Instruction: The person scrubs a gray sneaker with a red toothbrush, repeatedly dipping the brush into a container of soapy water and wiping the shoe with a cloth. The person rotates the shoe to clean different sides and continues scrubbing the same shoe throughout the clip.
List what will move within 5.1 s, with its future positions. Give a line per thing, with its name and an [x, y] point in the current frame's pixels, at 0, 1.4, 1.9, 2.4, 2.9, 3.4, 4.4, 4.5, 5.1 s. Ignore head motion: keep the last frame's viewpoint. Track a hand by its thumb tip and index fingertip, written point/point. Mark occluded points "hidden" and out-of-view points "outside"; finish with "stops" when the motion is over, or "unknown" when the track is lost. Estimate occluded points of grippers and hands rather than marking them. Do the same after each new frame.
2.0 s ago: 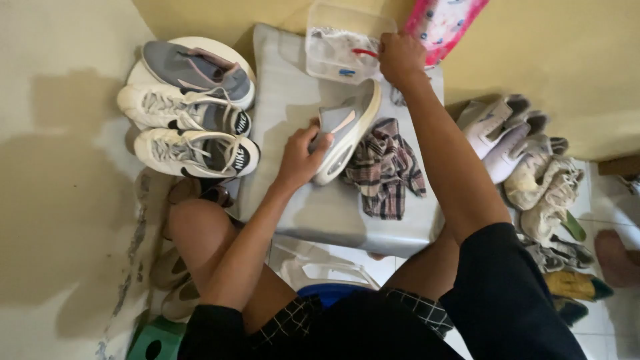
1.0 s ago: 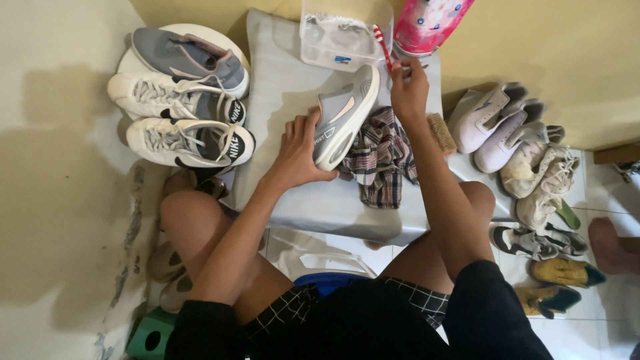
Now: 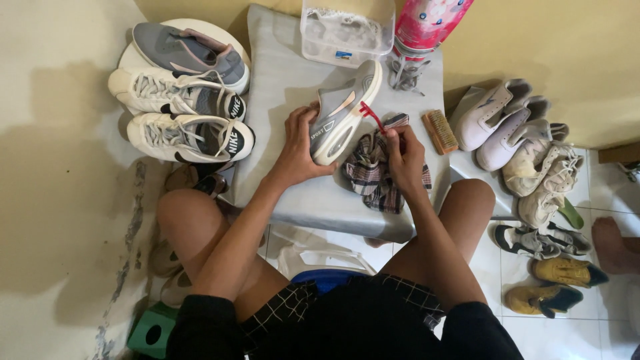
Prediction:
red toothbrush: [378, 122] [357, 142] [359, 134] [368, 124] [361, 134] [355, 138] [355, 140] [369, 125] [371, 124]
left hand: [337, 167]/[319, 108] [342, 167]/[318, 115] [338, 166]/[319, 121] stops
right hand: [391, 129]/[388, 134] [368, 149]/[378, 151] [364, 144]/[376, 150] [377, 134]/[387, 141] [371, 142]/[384, 149] [368, 146]/[381, 149] [365, 147]/[379, 151] [375, 134]/[392, 142] [382, 133]/[392, 141]

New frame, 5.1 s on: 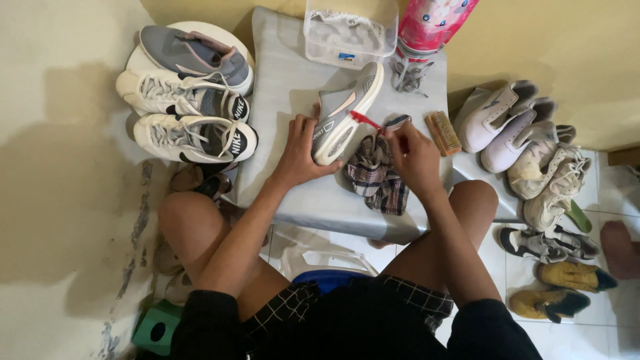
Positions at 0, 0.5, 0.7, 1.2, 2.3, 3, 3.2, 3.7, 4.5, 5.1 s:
red toothbrush: [375, 125] [379, 134] [381, 130] [382, 129] [384, 120] [388, 118] [382, 122] [390, 112] stops
left hand: [343, 167]/[322, 127] [347, 169]/[330, 114] [347, 170]/[328, 118] [348, 167]/[329, 112] stops
right hand: [386, 134]/[396, 142] [394, 148]/[392, 140] [393, 147]/[397, 151] [394, 137]/[408, 146] [392, 132]/[399, 146] [402, 130]/[409, 134] [392, 133]/[406, 140] [403, 121]/[411, 127] [400, 125]/[409, 130] [404, 126]/[411, 136]

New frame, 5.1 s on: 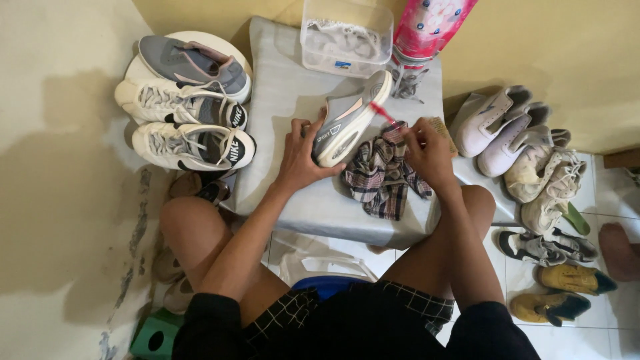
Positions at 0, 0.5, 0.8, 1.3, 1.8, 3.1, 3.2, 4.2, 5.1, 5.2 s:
red toothbrush: [391, 120] [374, 137] [376, 133] [361, 139] [357, 157] [368, 155] [361, 160] [384, 135] [345, 159] [355, 140]
right hand: [404, 131]/[411, 140] [387, 149]/[392, 154] [389, 142]/[394, 151] [373, 143]/[381, 161] [372, 163]/[377, 166] [382, 159]/[392, 165] [375, 165]/[386, 170] [396, 141]/[406, 150] [357, 158]/[370, 168] [369, 146]/[379, 154]

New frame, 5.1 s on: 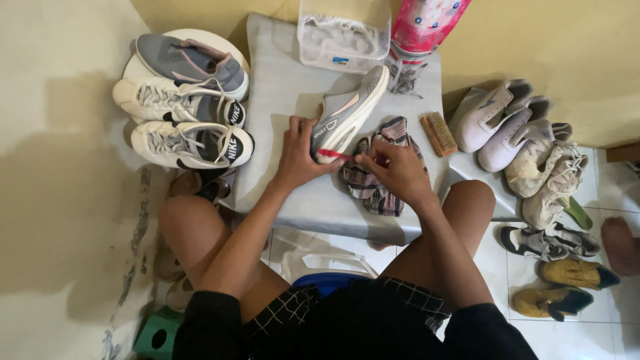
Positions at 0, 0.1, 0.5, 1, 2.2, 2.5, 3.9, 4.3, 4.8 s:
red toothbrush: [346, 157] [356, 138] [355, 143] [376, 121] [381, 121] [383, 113] [369, 134] [378, 127] [380, 120]
right hand: [359, 156]/[372, 166] [370, 144]/[381, 151] [365, 147]/[375, 152] [385, 129]/[394, 138] [392, 124]/[403, 132] [392, 119]/[406, 129] [379, 138]/[382, 155] [384, 136]/[385, 151] [388, 126]/[389, 145]

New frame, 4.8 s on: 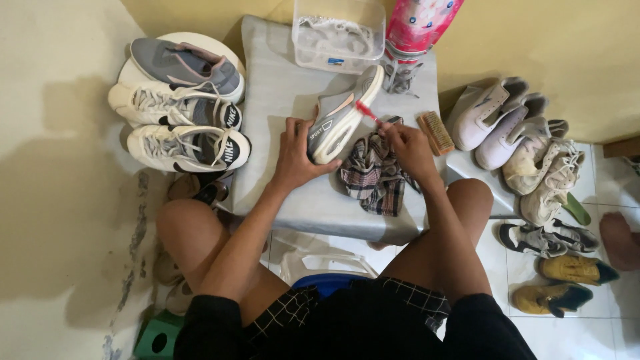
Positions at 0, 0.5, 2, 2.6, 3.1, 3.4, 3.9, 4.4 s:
gray sneaker with white sole: [344, 114] [344, 115] [343, 114] [352, 106] stops
red toothbrush: [377, 120] [384, 110] [364, 139] [377, 118] [362, 136] [358, 141] [362, 135] [369, 130]
left hand: [340, 166]/[316, 125] [340, 166]/[315, 124] [341, 166]/[313, 125] [343, 155]/[324, 108] [343, 153]/[316, 107] [344, 160]/[326, 114] stops
right hand: [385, 126]/[386, 145] [390, 116]/[393, 137] [369, 141]/[377, 159] [395, 129]/[392, 123] [380, 141]/[373, 133] [374, 141]/[369, 133] [374, 136]/[383, 138] [384, 129]/[392, 135]

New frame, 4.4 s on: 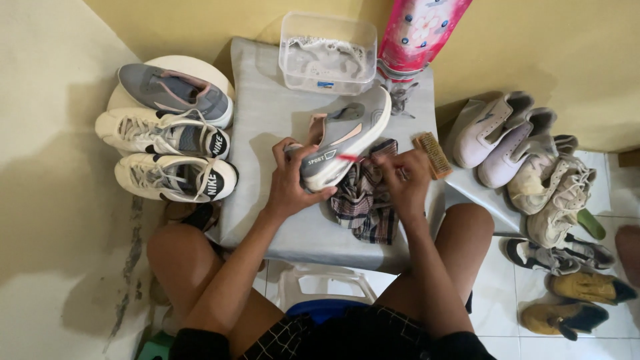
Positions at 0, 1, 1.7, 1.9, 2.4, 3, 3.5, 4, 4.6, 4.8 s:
red toothbrush: [362, 160] [349, 169] [342, 175] [365, 154] [338, 175] [364, 157] [344, 173] [358, 161] stops
left hand: [338, 192]/[315, 147] [336, 190]/[311, 147] [338, 188]/[314, 145] [336, 187]/[313, 144] [334, 186]/[310, 144] [335, 184]/[313, 144] [334, 184]/[310, 144] [325, 178]/[311, 143] [321, 175]/[308, 142] [326, 183]/[308, 143]
right hand: [377, 159]/[386, 165] [359, 168]/[375, 168] [353, 171]/[365, 172] [379, 155]/[390, 162] [348, 174]/[361, 174] [374, 157]/[388, 160] [358, 170]/[368, 170] [368, 162]/[382, 167] [370, 158]/[380, 163] [367, 161]/[376, 164]

